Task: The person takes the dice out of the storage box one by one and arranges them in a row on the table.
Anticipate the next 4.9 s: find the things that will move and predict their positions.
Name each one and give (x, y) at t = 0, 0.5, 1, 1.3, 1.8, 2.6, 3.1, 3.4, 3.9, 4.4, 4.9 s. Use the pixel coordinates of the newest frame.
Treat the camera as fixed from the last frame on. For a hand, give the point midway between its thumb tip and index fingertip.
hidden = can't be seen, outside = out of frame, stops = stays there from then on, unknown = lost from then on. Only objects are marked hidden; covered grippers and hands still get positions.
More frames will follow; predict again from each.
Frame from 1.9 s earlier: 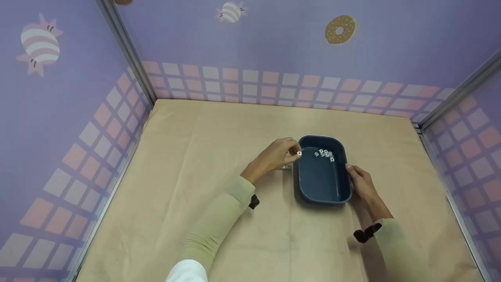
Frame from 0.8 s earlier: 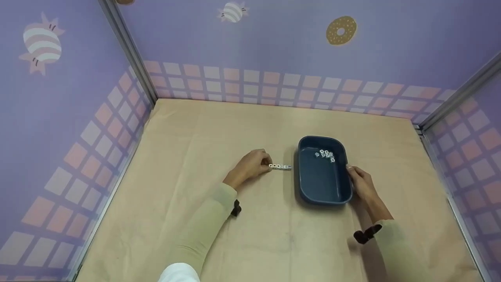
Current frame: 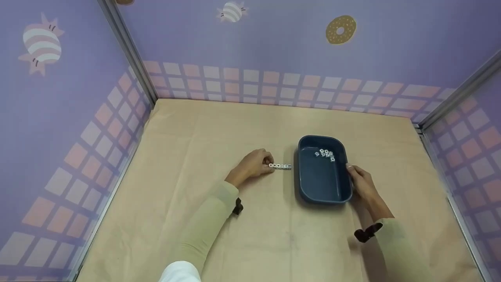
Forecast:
small white die: (333, 159) (333, 159) (333, 159) (333, 159) (333, 159) (333, 162) (333, 169) (332, 172) (335, 159) (301, 149) (267, 160)
left hand: (270, 163) (300, 147) (328, 144) (331, 151) (333, 158) (333, 161) (330, 166) (330, 168) (334, 156) (299, 146) (266, 158)

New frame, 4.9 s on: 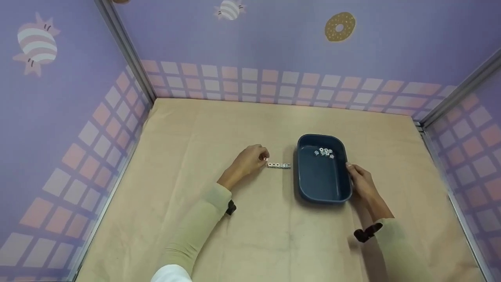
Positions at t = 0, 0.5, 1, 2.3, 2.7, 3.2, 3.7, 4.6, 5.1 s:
small white die: (316, 153) (316, 153) (316, 153) (316, 153) (316, 153) (316, 153) (316, 150) (317, 144) (283, 150)
left hand: (265, 157) (264, 162) (267, 162) (305, 145) (319, 147) (318, 150) (314, 153) (316, 142) (282, 148)

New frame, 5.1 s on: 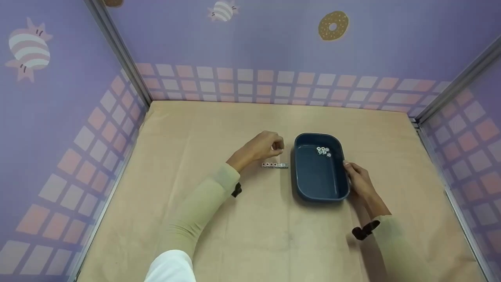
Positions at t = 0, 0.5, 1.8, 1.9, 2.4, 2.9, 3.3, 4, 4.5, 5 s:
small white die: (280, 150) (259, 162) hidden hidden hidden (260, 164) stops
left hand: (279, 148) (258, 159) (267, 159) (272, 155) (305, 143) (321, 147) (322, 147) (317, 151) (314, 156) (325, 156)

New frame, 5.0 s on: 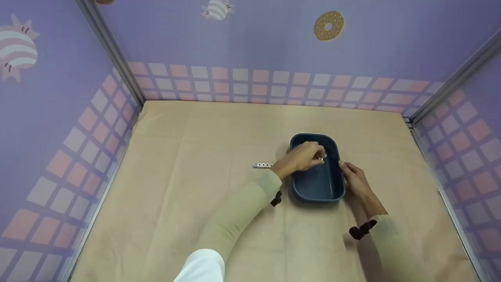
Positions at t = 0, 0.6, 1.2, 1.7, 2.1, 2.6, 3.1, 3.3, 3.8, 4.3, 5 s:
small white die: (321, 159) (283, 155) (251, 163) stops
left hand: (320, 157) (283, 154) (251, 162) (252, 163) (260, 158) (301, 146) (320, 151) (320, 153) (320, 155) (316, 159) (317, 159)

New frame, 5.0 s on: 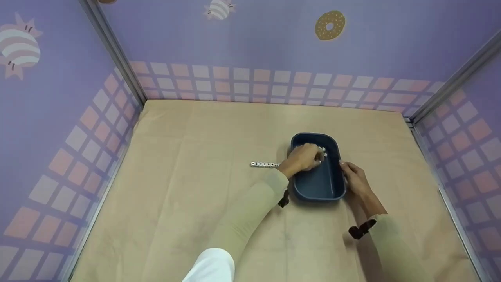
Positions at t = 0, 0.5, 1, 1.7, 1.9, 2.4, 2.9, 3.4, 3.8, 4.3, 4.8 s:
small white die: (318, 159) (304, 153) (256, 155) (249, 163) stops
left hand: (318, 158) (304, 153) (259, 153) (250, 159) (250, 161) (252, 161) (284, 148) (316, 144) (323, 147) (323, 154) (322, 155)

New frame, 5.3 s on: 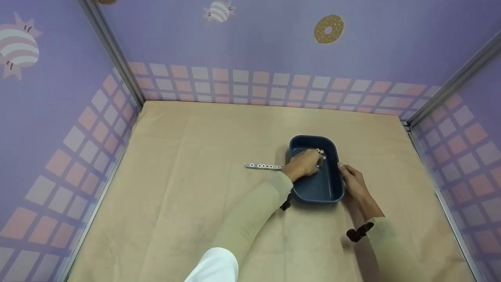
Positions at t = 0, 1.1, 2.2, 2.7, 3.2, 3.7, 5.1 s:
small white die: (318, 165) (290, 158) (245, 164) stops
left hand: (316, 164) (291, 157) (245, 162) (247, 163) (278, 151) (308, 148) (323, 162)

